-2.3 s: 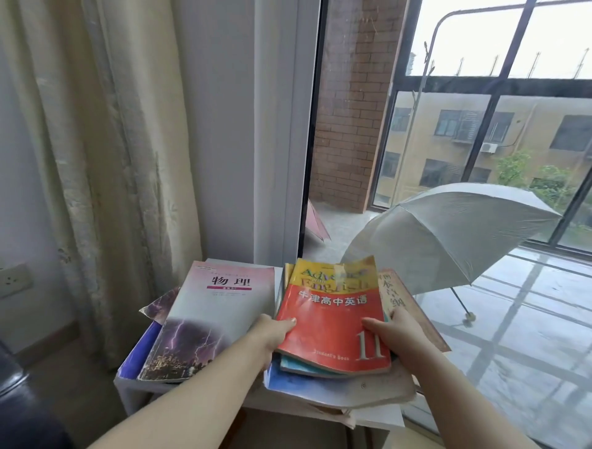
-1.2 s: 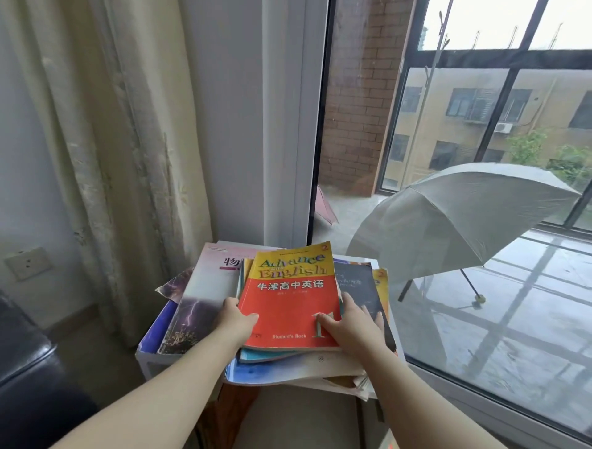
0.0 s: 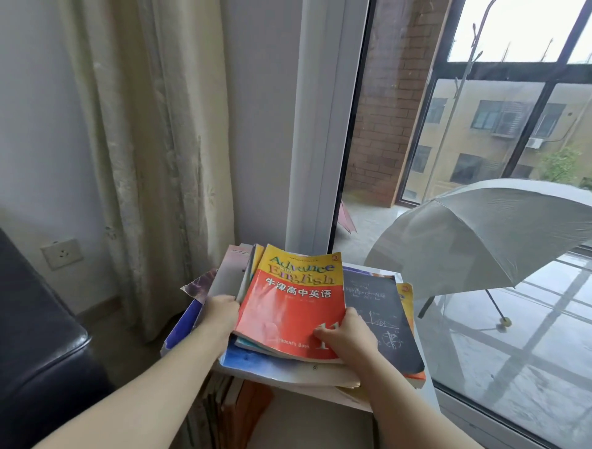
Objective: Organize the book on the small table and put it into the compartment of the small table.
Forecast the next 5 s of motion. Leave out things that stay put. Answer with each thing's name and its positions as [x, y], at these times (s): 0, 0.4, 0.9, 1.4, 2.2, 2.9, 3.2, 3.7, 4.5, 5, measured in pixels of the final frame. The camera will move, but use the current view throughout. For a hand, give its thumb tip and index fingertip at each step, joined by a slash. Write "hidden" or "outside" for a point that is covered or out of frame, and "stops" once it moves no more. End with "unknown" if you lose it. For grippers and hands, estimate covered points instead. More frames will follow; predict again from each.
red and yellow English textbook bunch: [294, 304] [260, 303] [258, 305] [280, 254] [275, 299] outside outside [263, 416] [257, 439] [264, 405]
blue and white physics textbook with satellite cover: [287, 368] [253, 365] [255, 316] stops
left hand: [237, 308]/[247, 313] [233, 301]/[219, 291] [227, 299]/[230, 302] [230, 272]/[223, 261] [223, 313]/[217, 284] outside outside/[221, 436] [232, 397]/[226, 389] [248, 389]/[257, 376] [243, 398]/[246, 403]
right hand: [317, 324]/[335, 318] [273, 317]/[294, 314] [278, 317]/[296, 311] [283, 274]/[293, 262] [297, 317]/[293, 286] outside/[290, 448] outside/[276, 439] [256, 442]/[251, 446] [240, 426]/[238, 428] [244, 426]/[239, 425]

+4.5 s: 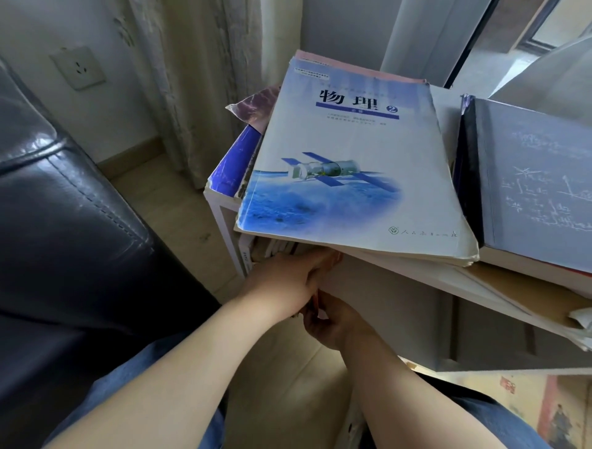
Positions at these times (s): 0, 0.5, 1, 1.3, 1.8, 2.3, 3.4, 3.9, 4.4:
red and yellow English textbook bunch: [317, 298] [325, 269] [326, 282] [327, 278] stops
blue and white physics textbook with satellite cover: [356, 157] [356, 157] [356, 157] [356, 157] [362, 148] [424, 130] [526, 72] [469, 75] [410, 78]
pink physics textbook with lightning cover: [256, 108] [256, 108] [256, 108] [256, 108] [256, 108] [310, 154] [387, 121] [433, 9] [317, 100]
left hand: [327, 259]/[338, 244] [320, 268]/[320, 272] [315, 281]/[328, 267] [294, 284]/[303, 275] [282, 199]/[290, 187] [271, 130]/[289, 134] [346, 114]/[328, 84] outside outside/[435, 31]
right hand: [307, 290]/[305, 292] [311, 290]/[303, 286] [330, 302]/[326, 307] [360, 309]/[353, 311] [378, 222]/[378, 196] [372, 139]/[353, 125] [456, 90]/[461, 63] outside [386, 87]/[366, 28]

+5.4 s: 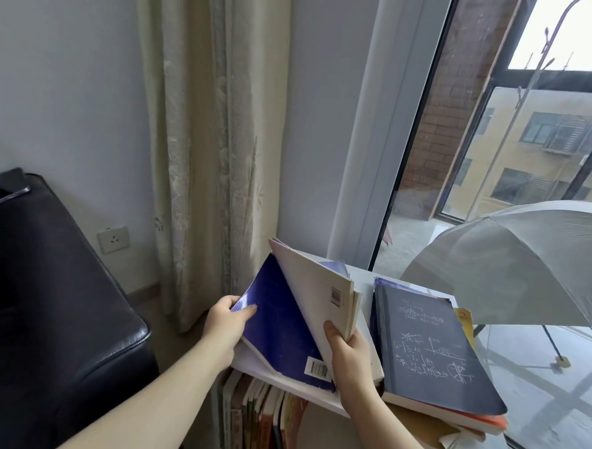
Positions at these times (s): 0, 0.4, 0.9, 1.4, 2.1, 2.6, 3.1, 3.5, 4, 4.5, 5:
blue and white physics textbook with satellite cover: [356, 305] hidden hidden hidden [391, 196] [392, 179] [247, 256] [245, 235] [266, 328] [287, 337] [298, 294]
pink physics textbook with lightning cover: [319, 296] [343, 284] [366, 294] [395, 276] [393, 273] [379, 237] [230, 287] [289, 292] [270, 409] hidden hidden
blue math textbook: [282, 324] [277, 290] [282, 286] [282, 319] [286, 343] [281, 359] [281, 359] [281, 359] [281, 359] [341, 412] [355, 233]
left hand: [252, 305]/[253, 302] [251, 232]/[257, 230] [264, 261]/[270, 256] [302, 329]/[302, 322] [291, 370]/[291, 335] [291, 236]/[313, 243] [245, 251]/[255, 257] [205, 226]/[218, 231] [219, 329]/[220, 318] [250, 324]/[235, 318] [257, 279]/[252, 274]
right hand: [325, 321]/[325, 310] [351, 302]/[353, 293] [376, 305]/[381, 296] [407, 287]/[411, 276] [409, 273]/[411, 267] [390, 262]/[389, 267] [299, 289]/[301, 245] [315, 333]/[303, 334] [352, 288]/[341, 306] [317, 327]/[336, 323] [337, 287]/[337, 291]

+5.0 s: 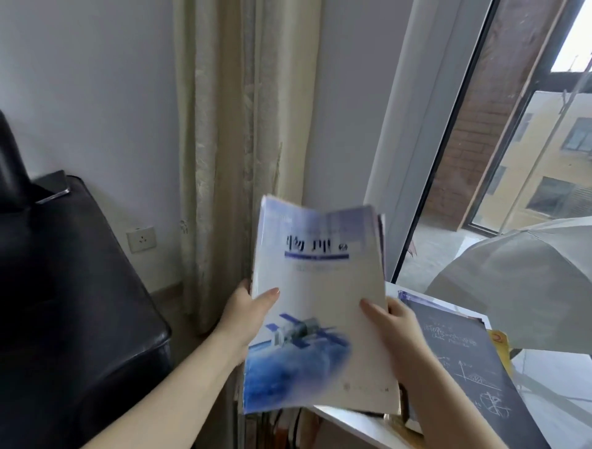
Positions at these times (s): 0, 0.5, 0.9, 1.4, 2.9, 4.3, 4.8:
blue and white physics textbook with satellite cover: [319, 305] [329, 281] [327, 283] [327, 282] [331, 278] [330, 278] [315, 312]
blue math textbook: [382, 245] [384, 234] [387, 222] hidden [394, 193] hidden hidden
left hand: [277, 287]/[273, 282] [289, 232]/[281, 221] [286, 239]/[289, 230] [285, 243]/[289, 229] [293, 246]/[292, 228] [292, 252]/[288, 241] [267, 324]/[258, 298]
right hand: [361, 300]/[360, 305] [407, 263]/[365, 260] [377, 241]/[376, 247] [352, 195]/[327, 181] [376, 253]/[379, 214] [364, 244]/[375, 227] [354, 336]/[359, 318]

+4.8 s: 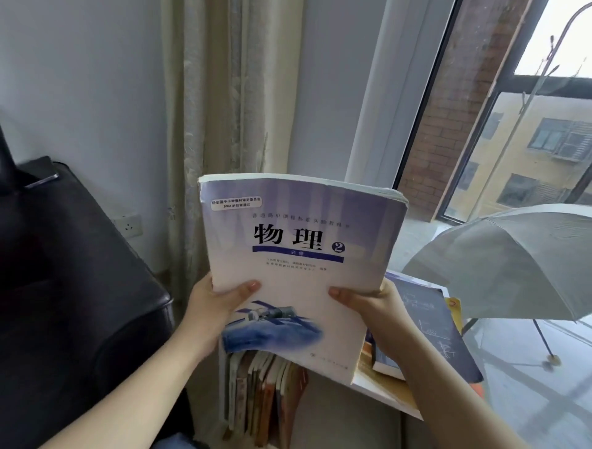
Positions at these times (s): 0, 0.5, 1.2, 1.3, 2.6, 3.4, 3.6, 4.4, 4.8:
blue and white physics textbook with satellite cover: [298, 273] [291, 410] outside outside [308, 401] [307, 397] [307, 399] [323, 413] [323, 413]
left hand: [258, 284]/[249, 264] [245, 417]/[253, 378] outside/[279, 444] outside/[284, 443] [306, 401]/[291, 422] [303, 405]/[293, 432] [302, 404]/[288, 430] [347, 435]/[343, 440] outside
right hand: [330, 291]/[333, 274] [330, 430]/[329, 411] outside outside [298, 430]/[291, 433] [312, 425]/[305, 428] [310, 428]/[304, 436] [384, 443]/[378, 444] outside

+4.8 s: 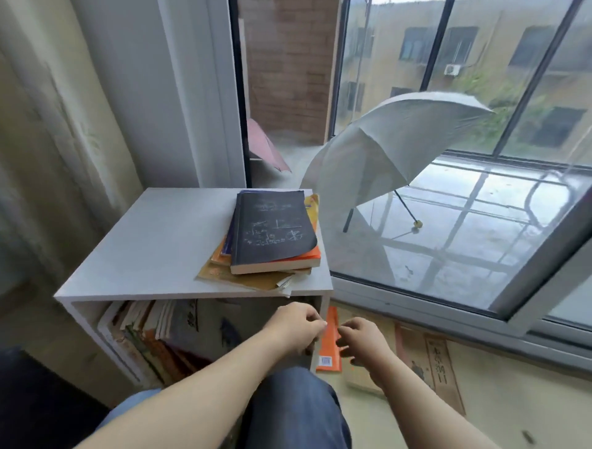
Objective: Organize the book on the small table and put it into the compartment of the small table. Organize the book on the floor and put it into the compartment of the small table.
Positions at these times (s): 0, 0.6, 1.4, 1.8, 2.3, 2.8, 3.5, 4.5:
orange paperback book: [328, 343] [328, 343] [320, 332] [321, 331] [320, 334] [323, 335] [424, 274] [188, 166]
tan herbal medicine book with loose cover: [407, 363] [407, 363] [378, 352] [389, 352] [388, 355] [387, 356] [450, 297] [280, 208]
left hand: [326, 318]/[327, 329] [366, 348]/[370, 356] [336, 365]/[339, 349] [342, 363]/[342, 343] [336, 361]/[341, 342] [335, 352]/[329, 336] [414, 293]/[413, 286] [198, 190]/[192, 174]
right hand: [339, 328]/[335, 331] [407, 371]/[403, 372] [385, 377]/[403, 381] [401, 376]/[411, 376] [399, 377]/[409, 380] [398, 380]/[409, 382] [452, 313]/[464, 313] [244, 243]/[241, 235]

